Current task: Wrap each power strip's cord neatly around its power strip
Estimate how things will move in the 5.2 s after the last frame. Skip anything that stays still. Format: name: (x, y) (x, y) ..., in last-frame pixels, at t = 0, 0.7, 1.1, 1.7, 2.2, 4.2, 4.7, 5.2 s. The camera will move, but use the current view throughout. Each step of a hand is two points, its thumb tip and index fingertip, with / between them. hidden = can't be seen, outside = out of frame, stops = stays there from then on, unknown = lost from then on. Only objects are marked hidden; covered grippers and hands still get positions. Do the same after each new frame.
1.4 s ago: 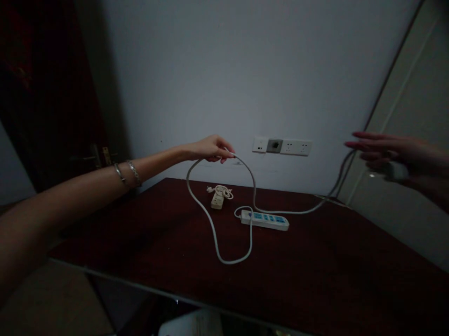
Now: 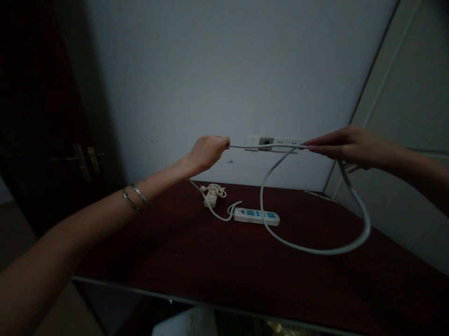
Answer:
gray-white power strip cord with plug: (270, 147) (274, 143) (266, 140) (278, 145) (282, 128) (278, 157) (273, 174) (271, 178)
left hand: (227, 148)/(230, 148) (217, 169)/(217, 170) (200, 131)/(200, 127) (200, 173)/(201, 178) (201, 139)/(199, 139) (194, 158)/(193, 156) (184, 189)/(185, 191) (192, 192)/(189, 191)
right hand: (309, 149)/(302, 148) (343, 129)/(337, 119) (318, 147)/(308, 139) (368, 122)/(370, 112) (363, 129)/(364, 118) unknown

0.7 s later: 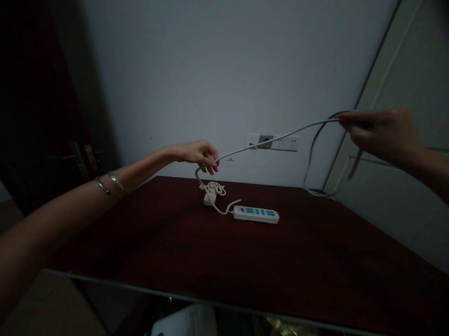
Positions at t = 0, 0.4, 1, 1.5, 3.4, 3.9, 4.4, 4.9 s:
gray-white power strip cord with plug: (274, 140) (265, 137) (277, 143) (282, 125) (278, 155) (273, 172) (271, 176) (271, 171)
left hand: (216, 167)/(216, 168) (198, 128)/(198, 124) (199, 171)/(200, 176) (200, 136)/(198, 136) (192, 156)/(192, 154) (183, 187)/(184, 189) (191, 191)/(188, 189) (188, 165)/(189, 164)
right hand: (343, 126)/(338, 116) (318, 145)/(308, 136) (368, 119)/(370, 109) (363, 126)/(364, 115) unknown

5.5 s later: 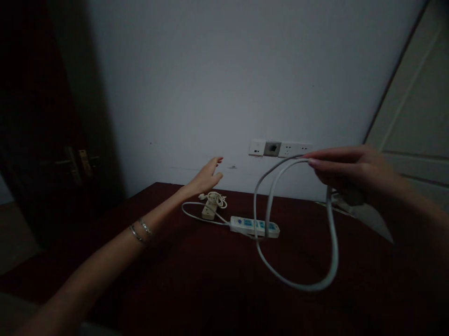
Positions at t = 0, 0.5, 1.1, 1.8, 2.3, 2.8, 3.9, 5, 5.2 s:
gray-white power strip cord with plug: (270, 201) (250, 215) (244, 210) (245, 202) (240, 189) (241, 182) (246, 173) (242, 183) (241, 180)
left hand: (223, 174)/(225, 159) (264, 190)/(270, 179) (251, 187)/(259, 186) (241, 179)/(239, 181) (232, 158)/(235, 160) (234, 148)/(235, 150) (258, 169)/(254, 169) (246, 158)/(242, 175) (246, 157)/(237, 176)
right hand: (306, 164)/(302, 161) (271, 172)/(267, 171) (277, 169)/(274, 170) (387, 153)/(401, 148) (284, 163)/(278, 167) (234, 189)/(246, 175) (246, 183)/(242, 176) (251, 202)/(264, 213) (267, 214)/(271, 216)

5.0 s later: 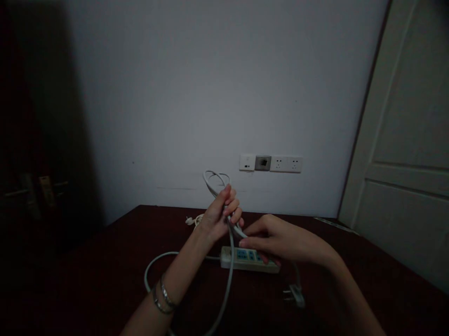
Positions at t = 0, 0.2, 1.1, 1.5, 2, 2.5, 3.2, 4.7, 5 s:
gray-white power strip cord with plug: (229, 217) (227, 213) (269, 242) (243, 212) (234, 207) (240, 214) (236, 205) (260, 208) (265, 213)
left hand: (232, 185)/(228, 205) (232, 184)/(222, 207) (262, 233)/(267, 235) (240, 215)/(240, 216) (236, 206)/(244, 198) (260, 226)/(269, 222) (255, 205)/(257, 194) (262, 235)/(259, 188) (274, 245)/(263, 189)
right hand: (240, 244)/(258, 258) (262, 259)/(267, 260) (276, 207)/(281, 213) (237, 228)/(236, 234) (254, 232)/(258, 243) (270, 218)/(266, 221) (263, 221)/(271, 232) (267, 198)/(262, 189) (268, 200)/(261, 194)

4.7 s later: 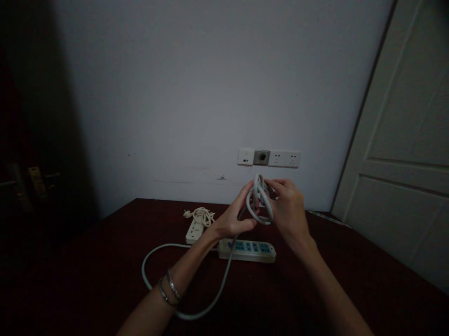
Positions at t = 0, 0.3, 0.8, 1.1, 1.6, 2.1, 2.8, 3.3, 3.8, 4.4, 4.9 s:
gray-white power strip cord with plug: (258, 201) (263, 206) (245, 196) (239, 194) (231, 198) (235, 201) (270, 232) (264, 224) (231, 195) (256, 208) (243, 211)
left hand: (260, 226)/(257, 181) (273, 236)/(262, 182) (254, 199)/(252, 188) (243, 193)/(242, 181) (241, 190)/(240, 188) (238, 188)/(241, 183) (273, 249)/(286, 235) (259, 235)/(260, 217) unknown
right hand: (265, 191)/(260, 182) (267, 193)/(259, 187) (256, 188)/(257, 177) (259, 185)/(263, 169) (267, 183)/(274, 165) (283, 178)/(292, 162) (273, 188)/(283, 174) (271, 181)/(274, 171) (238, 209)/(239, 192) (253, 190)/(252, 187) (240, 205)/(237, 192)

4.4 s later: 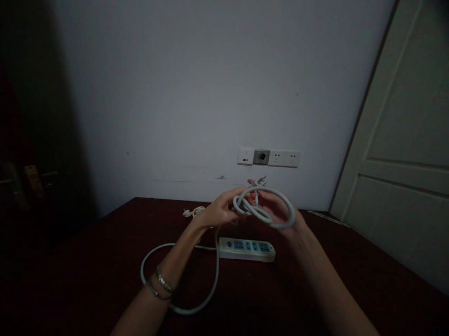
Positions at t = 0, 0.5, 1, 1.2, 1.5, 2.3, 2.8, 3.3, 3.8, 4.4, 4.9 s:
gray-white power strip cord with plug: (258, 207) (245, 211) (249, 202) (251, 200) (251, 200) (245, 201) (247, 202) (249, 204) (244, 201) stops
left hand: (250, 217)/(251, 208) (236, 216)/(242, 207) (243, 207)/(244, 199) (245, 197)/(241, 196) (247, 195)/(244, 203) (246, 191)/(238, 198) (244, 195)/(242, 195) (242, 194)/(248, 193) (244, 187)/(246, 193) (242, 193)/(242, 192) (238, 191)/(241, 186)
right hand: (255, 189)/(254, 187) (242, 204)/(239, 191) (255, 201)/(256, 183) (255, 196)/(261, 182) (253, 191)/(261, 181) (246, 198)/(251, 184) (246, 200)/(254, 184) (244, 195)/(256, 188) (245, 200)/(243, 181) (240, 205)/(239, 184) (246, 195)/(245, 177)

